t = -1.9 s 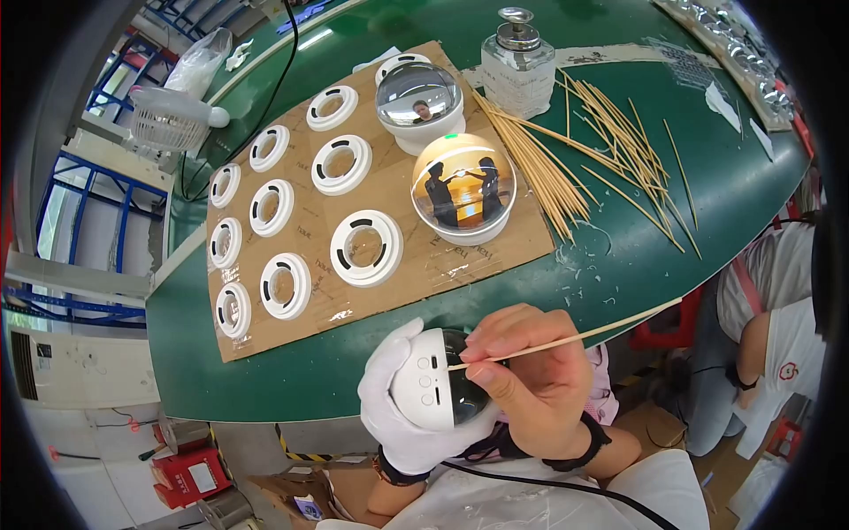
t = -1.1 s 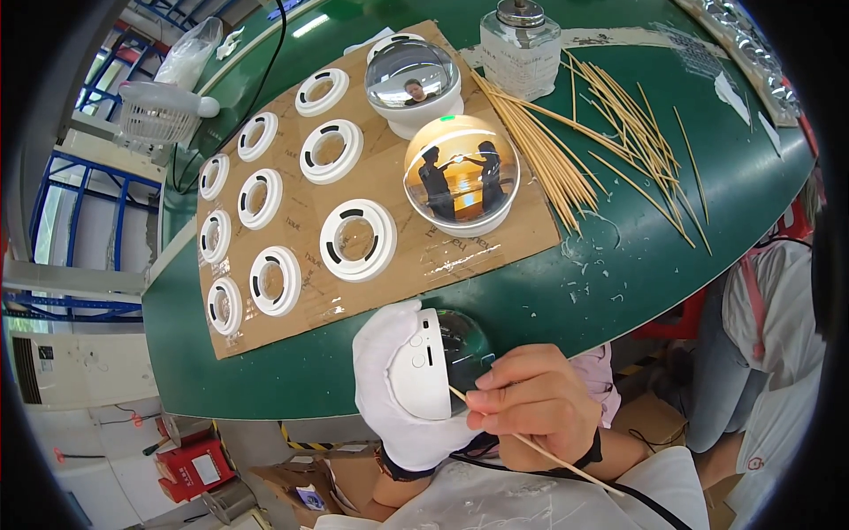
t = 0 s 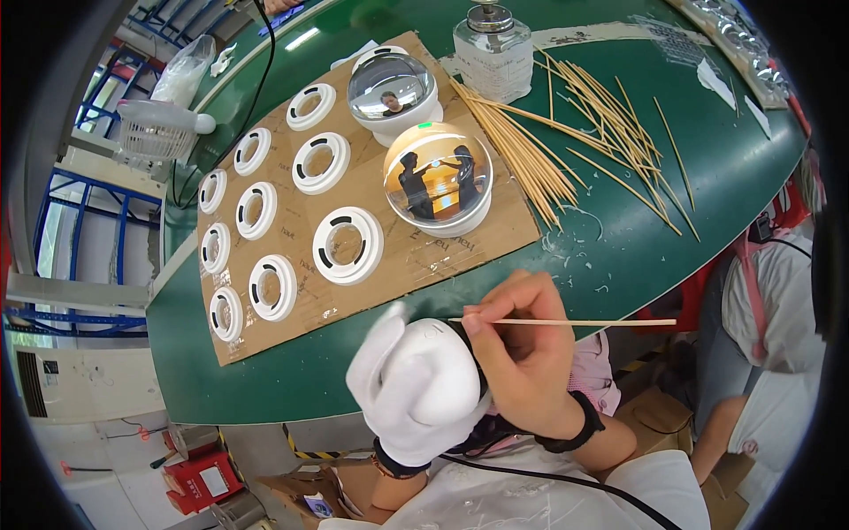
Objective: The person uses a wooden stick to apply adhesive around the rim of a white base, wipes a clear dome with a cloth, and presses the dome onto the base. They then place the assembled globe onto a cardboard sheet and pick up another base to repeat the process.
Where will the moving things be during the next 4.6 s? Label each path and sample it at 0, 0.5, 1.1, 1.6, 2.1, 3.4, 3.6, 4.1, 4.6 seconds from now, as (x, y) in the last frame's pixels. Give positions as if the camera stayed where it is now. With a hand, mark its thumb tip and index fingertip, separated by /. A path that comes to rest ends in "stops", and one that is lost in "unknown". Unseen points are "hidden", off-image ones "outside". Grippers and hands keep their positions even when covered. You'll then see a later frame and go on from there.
clear globe with white base: (435, 367) (412, 362) (408, 364) (406, 366) (405, 363) (399, 368) (401, 370) (406, 367) (418, 370)
thin wooden stick: (562, 322) (532, 415) (544, 403) (532, 389) (523, 436) (505, 445) (520, 408) (521, 438) (535, 366)
left hand: (482, 365)/(416, 355) (476, 375)/(376, 326) (474, 376)/(373, 323) (450, 367)/(381, 329) (461, 380)/(366, 320) (458, 394)/(369, 328) (427, 369)/(381, 330) (466, 396)/(374, 326) (464, 374)/(385, 352)
right hand: (469, 321)/(491, 312) (448, 392)/(501, 395) (445, 398)/(501, 403) (437, 377)/(493, 383) (434, 411)/(482, 422) (420, 416)/(468, 429) (430, 387)/(481, 404) (431, 412)/(477, 423) (448, 349)/(467, 336)

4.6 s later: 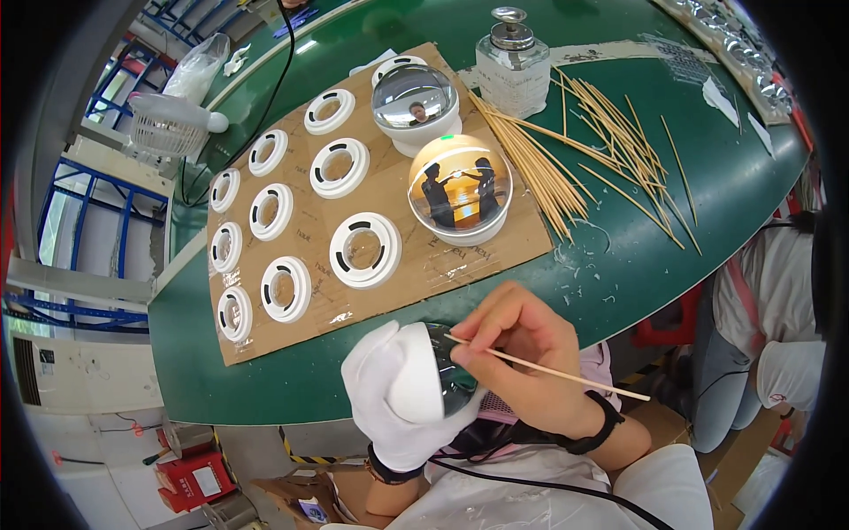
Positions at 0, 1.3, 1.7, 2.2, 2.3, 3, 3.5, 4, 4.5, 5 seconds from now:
clear globe with white base: (431, 374) (420, 375) (416, 380) (417, 384) (417, 384) (425, 371) (418, 370) stops
thin wooden stick: (547, 370) (507, 437) (506, 445) (532, 416) (534, 397) (545, 330) (540, 378) (541, 409) (537, 420) (516, 426)
left hand: (474, 379)/(403, 354) (444, 380)/(391, 342) (463, 398)/(380, 346) (478, 411)/(391, 355) (477, 411)/(397, 354) (479, 391)/(393, 346) (474, 382)/(380, 329) (470, 382)/(376, 327) (478, 390)/(380, 332) (476, 398)/(387, 337)
right hand: (463, 353)/(482, 340) (447, 406)/(494, 416) (439, 416)/(494, 422) (449, 408)/(510, 404) (454, 409)/(512, 393) (465, 359)/(480, 337) (461, 379)/(503, 375) (476, 389)/(514, 395) (484, 393)/(504, 398) (459, 388)/(487, 396)

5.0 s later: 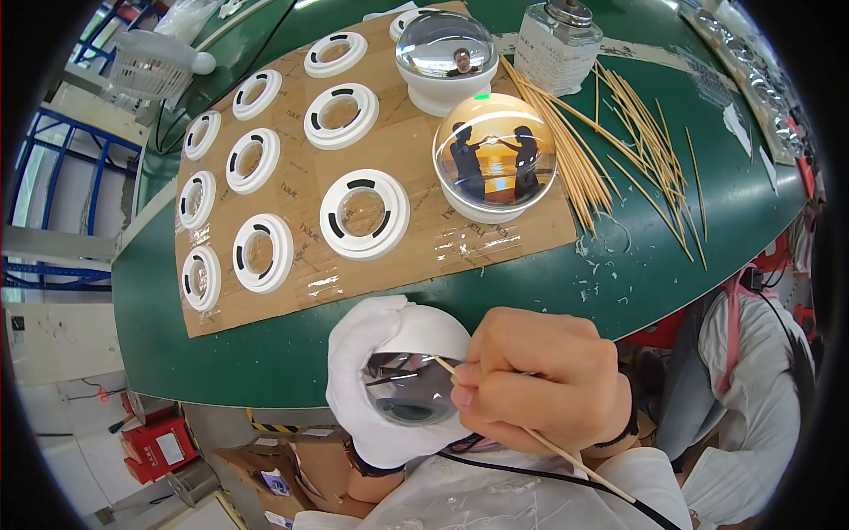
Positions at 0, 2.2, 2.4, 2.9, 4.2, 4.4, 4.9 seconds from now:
clear globe with white base: (415, 364) (444, 367) stops
thin wooden stick: (533, 433) (618, 355) (587, 389) (616, 320) (597, 313) (604, 329) (597, 314)
left hand: (478, 395)/(385, 322) (482, 389)/(431, 326) (495, 391)/(420, 322) (503, 395)/(427, 321) (496, 384)/(429, 322) (495, 393)/(428, 327) (498, 393)/(426, 323)
right hand: (468, 387)/(506, 400) (618, 400)/(557, 372) (549, 430)/(524, 381) (528, 370)/(523, 342) (521, 325)/(510, 336) (532, 336)/(533, 343) (503, 334)/(528, 334)

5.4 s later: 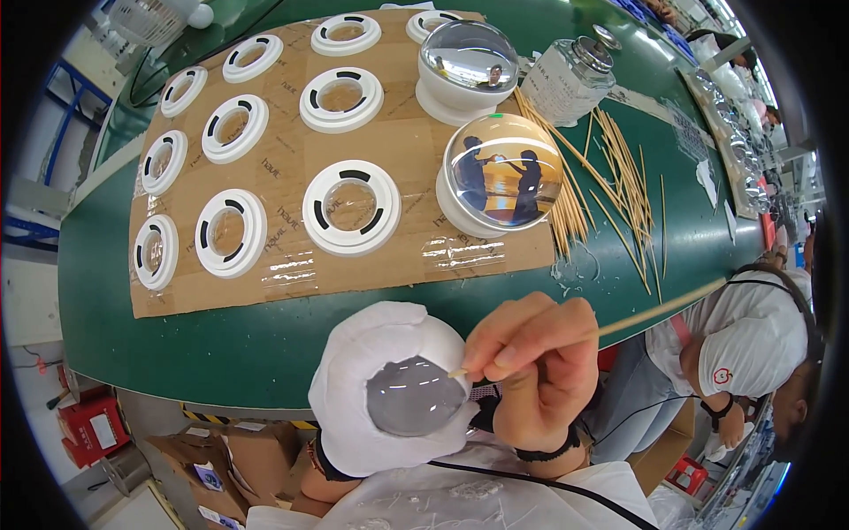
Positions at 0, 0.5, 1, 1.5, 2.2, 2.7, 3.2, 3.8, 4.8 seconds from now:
clear globe with white base: (417, 376) (413, 376) (416, 376) (405, 371) (396, 366) (392, 363) (390, 363) (415, 373) (424, 378)
thin wooden stick: (589, 335) (584, 358) (583, 384) (572, 357) (568, 383) (565, 375) (558, 384) (585, 362) (591, 412)
left hand: (464, 398)/(414, 331) (465, 397)/(404, 332) (463, 406)/(409, 333) (466, 395)/(388, 322) (446, 385)/(370, 315) (467, 381)/(337, 308) (436, 382)/(341, 312) (461, 381)/(410, 340) (466, 395)/(391, 322)
right hand: (495, 345)/(505, 349) (502, 358)/(511, 367) (495, 380)/(527, 381) (490, 357)/(512, 362) (490, 377)/(515, 380) (489, 372)/(509, 380) (477, 384)/(502, 385) (500, 364)/(525, 362) (506, 397)/(519, 412)

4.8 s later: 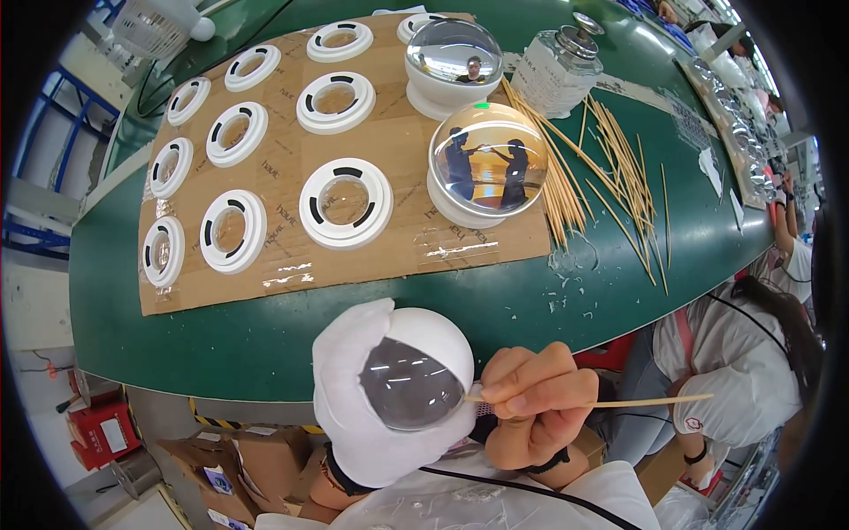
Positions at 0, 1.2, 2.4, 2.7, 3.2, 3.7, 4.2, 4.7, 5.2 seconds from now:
clear globe with white base: (417, 370) (430, 379) (427, 383) (427, 381) (431, 382) (431, 381) (428, 376) (420, 387) (420, 397)
thin wooden stick: (590, 404) (606, 369) (611, 369) (621, 367) (627, 365) (618, 366) (604, 405) (572, 367) (574, 400)
left hand: (463, 390)/(380, 311) (477, 396)/(436, 339) (475, 400)/(439, 341) (478, 405)/(436, 343) (482, 399)/(450, 344) (479, 400)/(443, 339) (469, 402)/(423, 327) (399, 376)/(411, 345) (470, 417)/(400, 341)
right hand: (501, 390)/(513, 404) (501, 370)/(525, 378) (472, 387)/(517, 390) (486, 383)/(513, 401) (491, 378)/(505, 401) (474, 379)/(500, 402) (485, 410)/(516, 426) (507, 403)/(541, 389) (491, 421)/(537, 393)

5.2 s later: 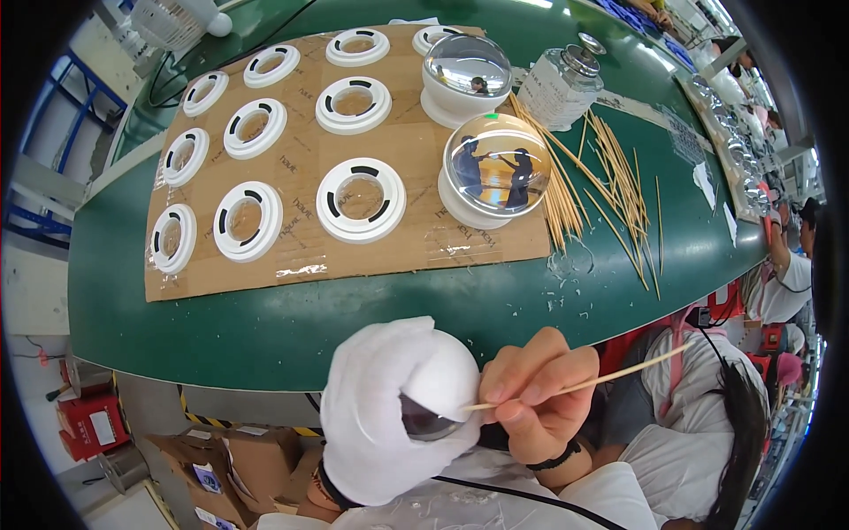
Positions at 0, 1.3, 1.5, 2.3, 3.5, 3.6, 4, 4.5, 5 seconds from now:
clear globe with white base: (428, 386) (448, 362) (454, 366) (447, 358) stops
thin wooden stick: (576, 387) (601, 362) (598, 360) (607, 375) (598, 401) (596, 390) (587, 414) (581, 419) (578, 437)
left hand: (474, 408)/(414, 328) (489, 378)/(454, 310) (483, 372)/(465, 313) (484, 368)/(449, 304) (480, 382)/(447, 312) (480, 381)/(445, 313) (478, 386)/(433, 310) (484, 385)/(446, 309) (483, 385)/(440, 311)
right hand: (497, 408)/(542, 380) (512, 370)/(534, 371) (495, 350)/(532, 358) (491, 362)/(532, 374) (489, 384)/(532, 397) (481, 373)/(526, 381) (475, 395)/(529, 402) (479, 398)/(522, 412) (482, 407)/(517, 426)

